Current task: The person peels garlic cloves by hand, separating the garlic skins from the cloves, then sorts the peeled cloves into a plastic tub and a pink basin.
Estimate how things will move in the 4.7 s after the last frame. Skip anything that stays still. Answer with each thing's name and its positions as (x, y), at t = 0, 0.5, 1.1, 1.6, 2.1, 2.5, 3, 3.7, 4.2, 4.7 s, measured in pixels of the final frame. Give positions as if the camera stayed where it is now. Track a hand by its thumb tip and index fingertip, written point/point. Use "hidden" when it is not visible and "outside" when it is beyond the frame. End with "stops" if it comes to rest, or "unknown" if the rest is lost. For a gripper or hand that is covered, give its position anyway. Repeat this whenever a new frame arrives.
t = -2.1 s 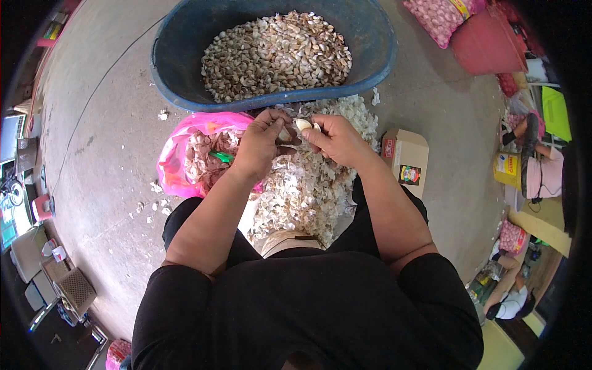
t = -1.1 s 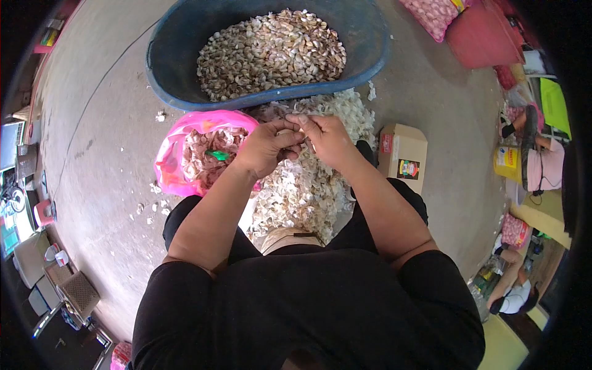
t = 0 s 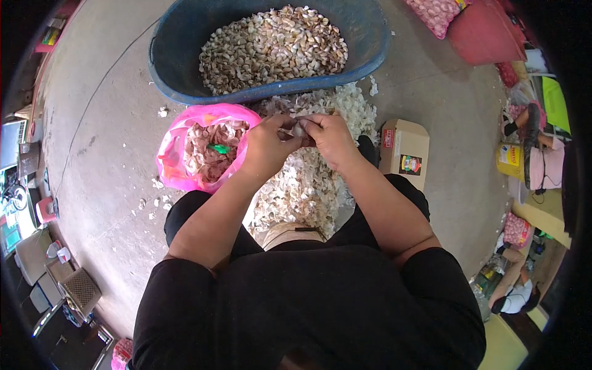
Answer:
green utility knife: (219, 148) (219, 148) (219, 148) (219, 148) (219, 148) (219, 148) (219, 148) (219, 148) (219, 148) (199, 177)
white garlic bulb: hidden hidden hidden hidden hidden hidden hidden hidden (195, 142) (170, 149)
partial garlic bulb: (299, 130) (285, 120) (284, 110) (289, 116) (290, 114) (295, 112) (267, 83) hidden hidden hidden
left hand: (300, 141)/(291, 121) (287, 131)/(278, 114) (280, 111)/(282, 107) (289, 121)/(290, 114) (285, 114)/(287, 117) (285, 109)/(290, 110) (265, 82)/(260, 85) (234, 126)/(236, 120) (199, 152)/(196, 135) (170, 141)/(178, 140)
right hand: (302, 124)/(298, 124) (294, 116)/(294, 115) (300, 120)/(299, 108) (301, 115)/(303, 116) (287, 120)/(285, 114) (296, 118)/(288, 109) (305, 110)/(299, 107) (237, 172)/(229, 168) (212, 157)/(214, 153) (207, 163)/(212, 163)

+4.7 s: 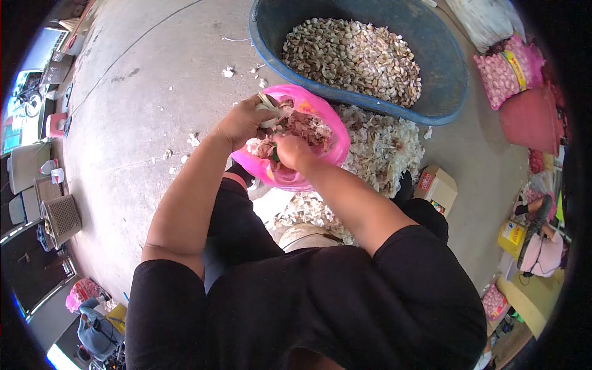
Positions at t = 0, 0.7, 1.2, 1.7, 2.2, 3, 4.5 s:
green utility knife: (275, 154) (275, 139) (323, 122) (361, 129) (402, 130) (397, 140) (298, 128)
white garlic bulb: (267, 113) (248, 106) (278, 91) (322, 101) (356, 114) (361, 120) (404, 158)
left hand: (275, 106)/(278, 108) (256, 107)/(258, 97) (268, 65)/(282, 70) (310, 74)/(324, 89) (357, 74)/(368, 103) (358, 85)/(370, 97) (410, 142)/(402, 150)
right hand: (278, 142)/(280, 144) (286, 140)/(290, 136) (325, 137)/(329, 131) (375, 151)/(372, 129) (414, 151)/(410, 136) (416, 158)/(417, 137) (399, 173)/(406, 179)

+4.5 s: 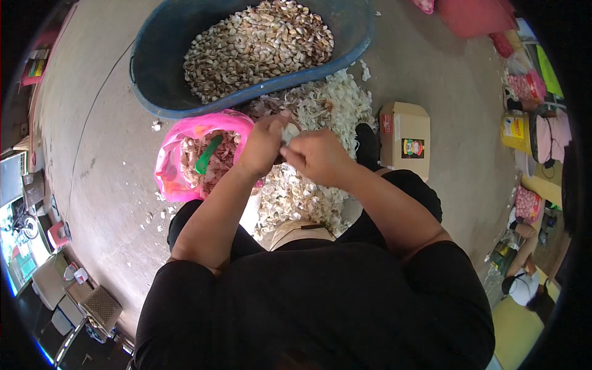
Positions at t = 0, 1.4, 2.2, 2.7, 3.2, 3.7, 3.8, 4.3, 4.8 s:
white garlic bulb: (290, 134) (285, 120) (278, 126) (280, 141) (281, 132) (276, 137) (276, 137) (278, 137) (275, 132)
left hand: (287, 113)/(294, 123) (274, 108)/(279, 115) (259, 110)/(270, 112) (275, 125)/(284, 121) (262, 112)/(279, 118) (263, 118)/(277, 119) (267, 124)/(280, 124) (266, 112)/(282, 125) (267, 119)/(277, 126)
right hand: (283, 156)/(300, 157) (284, 139)/(293, 125) (287, 112)/(282, 114) (285, 129)/(285, 119) (286, 115)/(289, 113) (274, 132)/(278, 128) (275, 133)/(278, 130) (278, 125)/(277, 128) (273, 129)/(280, 129)

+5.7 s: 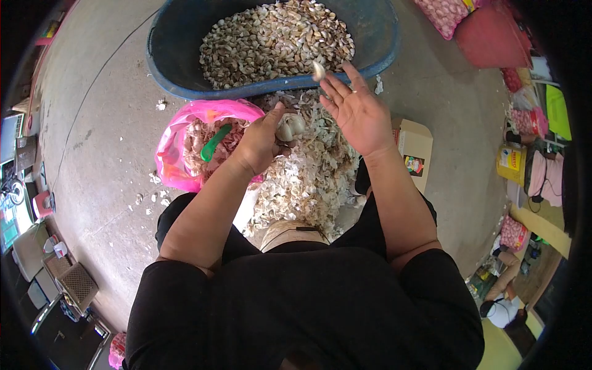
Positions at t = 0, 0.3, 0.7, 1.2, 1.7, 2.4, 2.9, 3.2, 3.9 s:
white garlic bulb: (290, 127) (300, 131) (299, 131) (294, 131) (299, 130) (296, 130) (298, 126) (282, 131) (284, 142)
left hand: (278, 104)/(296, 118) (293, 113)/(295, 123) (305, 119)/(299, 125) (308, 127)/(300, 125) (306, 126)/(299, 130) (308, 125)/(299, 123) (285, 110)/(303, 123) (295, 126)/(292, 119) (299, 157)/(295, 137)
right hand: (355, 84)/(340, 72) (295, 125)/(299, 119) (302, 122)/(304, 120) (309, 118)/(306, 121) (309, 118)/(310, 119) (311, 119)/(311, 125) (328, 103)/(311, 114) (324, 109)/(306, 102) (299, 146)/(307, 140)

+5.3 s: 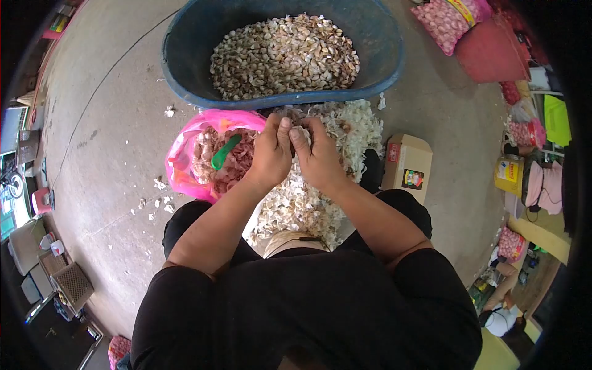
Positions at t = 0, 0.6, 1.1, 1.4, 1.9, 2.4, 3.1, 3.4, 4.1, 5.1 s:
white garlic bulb: (294, 137) (310, 132) (320, 142) (321, 148) (330, 115) (340, 140) (315, 180) (302, 154) (285, 128) (307, 128)
left hand: (287, 122)/(286, 126) (290, 113)/(301, 125) (309, 139)/(307, 131) (291, 125)/(300, 127) (278, 67)/(272, 56) (281, 57)/(264, 41) (318, 193)/(317, 174) (294, 156)/(297, 147) (287, 132)/(289, 125) (297, 124)/(301, 123)
right hand: (294, 131)/(300, 127) (321, 121)/(314, 126) (312, 149)/(321, 145) (306, 148)/(315, 144) (339, 105)/(327, 97) (348, 128)/(335, 118) (323, 173)/(323, 170) (325, 133)/(310, 144) (289, 119)/(300, 130) (303, 137)/(309, 122)

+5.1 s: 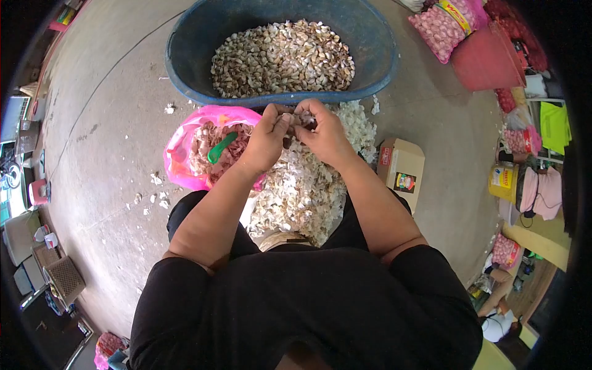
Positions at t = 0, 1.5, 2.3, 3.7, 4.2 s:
white garlic bulb: (298, 121) (291, 136) (291, 121) (301, 116) (293, 122)
left hand: (289, 117)/(293, 117) (291, 124)/(295, 130) (283, 112)/(291, 112) (286, 117)/(284, 118) (283, 118)/(283, 116)
right hand: (294, 129)/(300, 115) (300, 132)/(302, 134) (291, 126)/(296, 113) (309, 105)/(310, 110) (304, 104)/(292, 109)

